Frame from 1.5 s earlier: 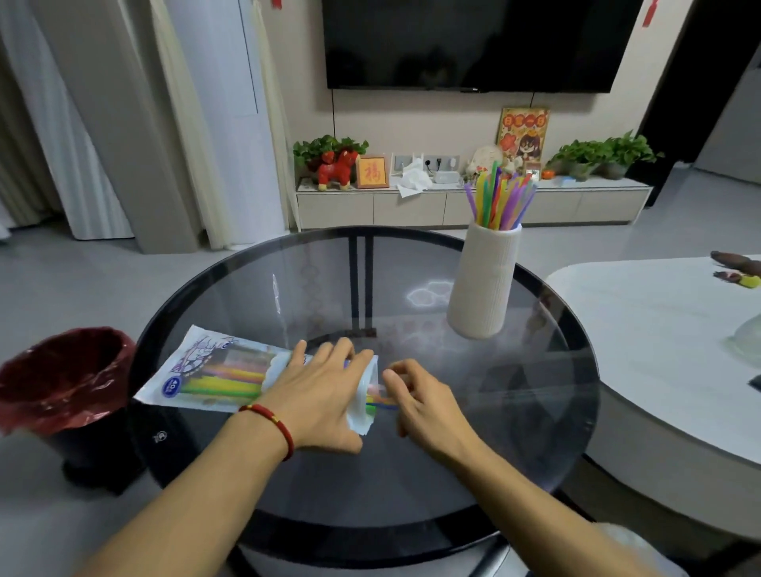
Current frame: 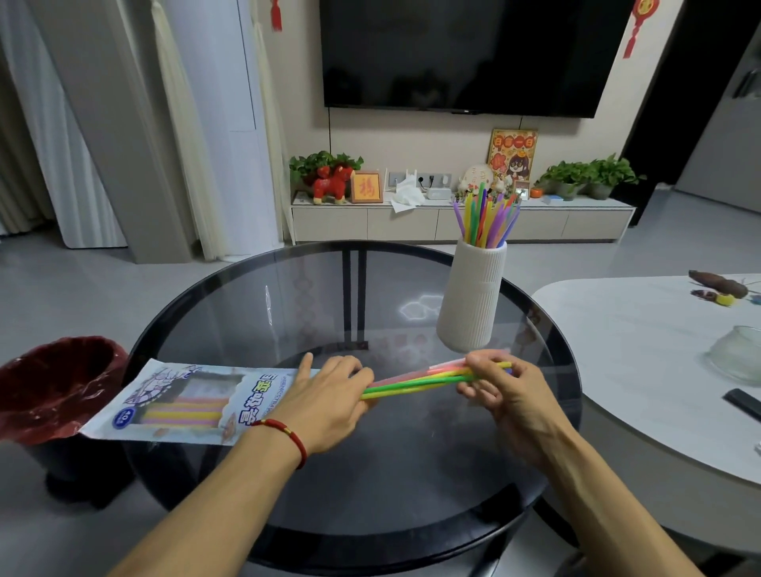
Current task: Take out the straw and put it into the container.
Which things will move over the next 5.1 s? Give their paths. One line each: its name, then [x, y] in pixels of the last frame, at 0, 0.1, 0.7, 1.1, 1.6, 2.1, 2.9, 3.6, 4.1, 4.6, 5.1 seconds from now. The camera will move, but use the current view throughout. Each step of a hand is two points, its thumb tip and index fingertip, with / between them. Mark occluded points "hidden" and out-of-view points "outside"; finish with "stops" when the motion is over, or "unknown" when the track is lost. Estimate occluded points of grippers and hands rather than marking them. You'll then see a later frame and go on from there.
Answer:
light blue plastic straw wrapper: [220, 404] [222, 403] [199, 415] [204, 415] [204, 415] [204, 415] [204, 415] [204, 415] [204, 415] [204, 415] [260, 339]
bunch of green, yellow, pink and blue straws: [398, 383] [400, 379] [479, 349] [442, 329] [474, 327] [623, 200] [504, 171] [499, 185] hidden hidden hidden
bunch of orange, yellow and purple straws: [190, 413] [190, 413] [190, 413] [190, 413] [190, 413] [190, 413] [190, 413] [190, 413] [190, 413] [190, 413] [256, 352]
left hand: [371, 393]/[365, 391] [373, 388]/[365, 391] [363, 417]/[365, 389] [372, 412]/[378, 381] [390, 387]/[398, 364] [423, 358]/[435, 330] [422, 357]/[437, 328] [414, 354]/[427, 325] [391, 358]/[401, 330] [315, 495]/[325, 373] [346, 399]/[384, 329]
right hand: [472, 356]/[464, 360] [488, 337]/[462, 344] [456, 335]/[449, 353] [426, 333]/[440, 353] [448, 334]/[450, 355] [578, 201]/[561, 214] [477, 203]/[499, 200] [493, 174]/[518, 105] [477, 194]/[487, 168] [377, 405]/[375, 399] [376, 381]/[354, 405]

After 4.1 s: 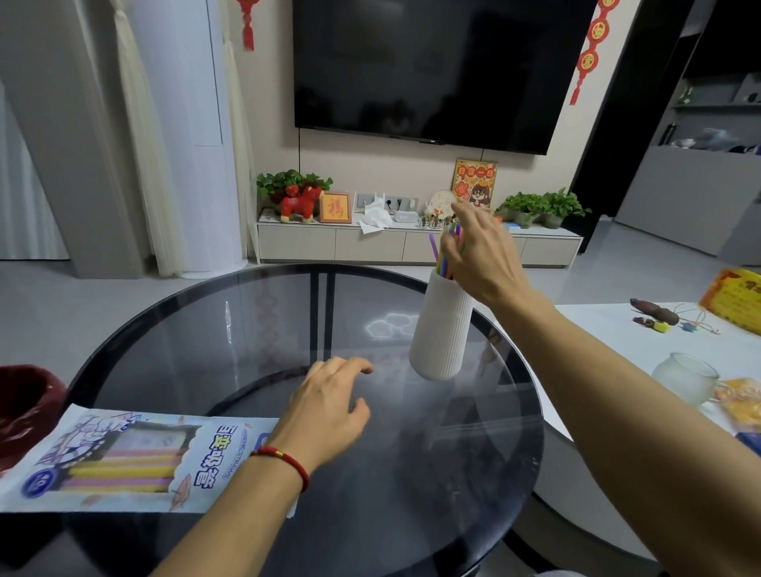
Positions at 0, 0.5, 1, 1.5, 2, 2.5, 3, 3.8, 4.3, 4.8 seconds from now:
light blue plastic straw wrapper: [155, 464] [155, 464] [223, 377] [200, 440] [186, 454] [189, 457] [201, 462] stops
bunch of orange, yellow and purple straws: [137, 473] [137, 473] [220, 395] [250, 457] [348, 423] [419, 412] [434, 357] [506, 198] [476, 203] [469, 211]
left hand: [362, 393]/[372, 363] [278, 547]/[291, 408] [314, 438]/[355, 363] [287, 469]/[326, 373] [357, 458]/[342, 407] [363, 449]/[352, 426] [371, 451]/[359, 397] [388, 416]/[385, 376] stops
right hand: [446, 230]/[456, 206] [346, 442]/[343, 435] [345, 418]/[322, 445] [353, 420]/[343, 437] [434, 383]/[430, 392] [389, 399]/[382, 416] [414, 363]/[419, 380] [488, 203]/[485, 230] [447, 206]/[471, 204] [466, 164]/[476, 124]

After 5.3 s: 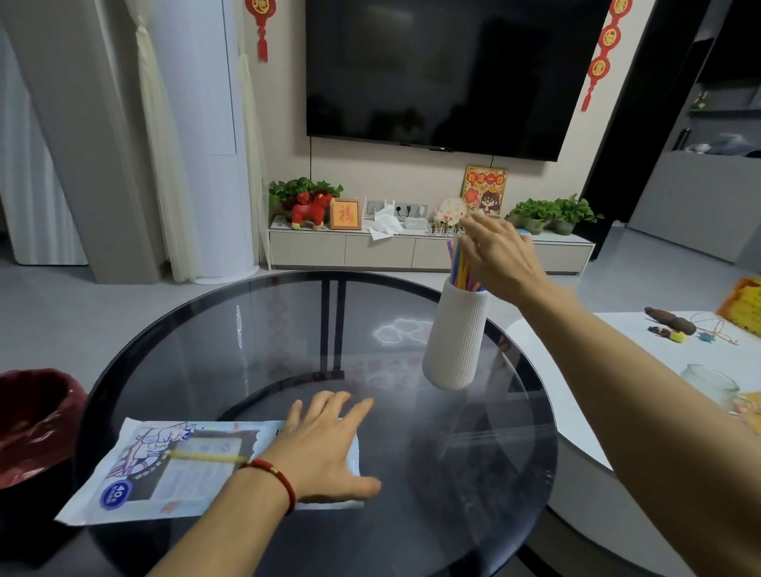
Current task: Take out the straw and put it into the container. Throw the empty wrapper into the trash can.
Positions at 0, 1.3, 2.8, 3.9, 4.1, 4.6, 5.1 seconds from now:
light blue plastic straw wrapper: [220, 468] [235, 433] [242, 442] [242, 442] [240, 445] [108, 429] outside
single yellow straw: [228, 459] [379, 439] [548, 205] hidden hidden hidden hidden
left hand: [375, 483]/[369, 394] [298, 467]/[339, 376] [398, 403]/[403, 371] [351, 411]/[357, 387] [313, 431]/[317, 419] [103, 464]/[92, 454] outside
right hand: [465, 234]/[464, 214] [427, 407]/[424, 412] [498, 232]/[499, 243] [442, 292]/[436, 272] [344, 406]/[345, 387] [160, 417]/[169, 444] [116, 435]/[103, 446]

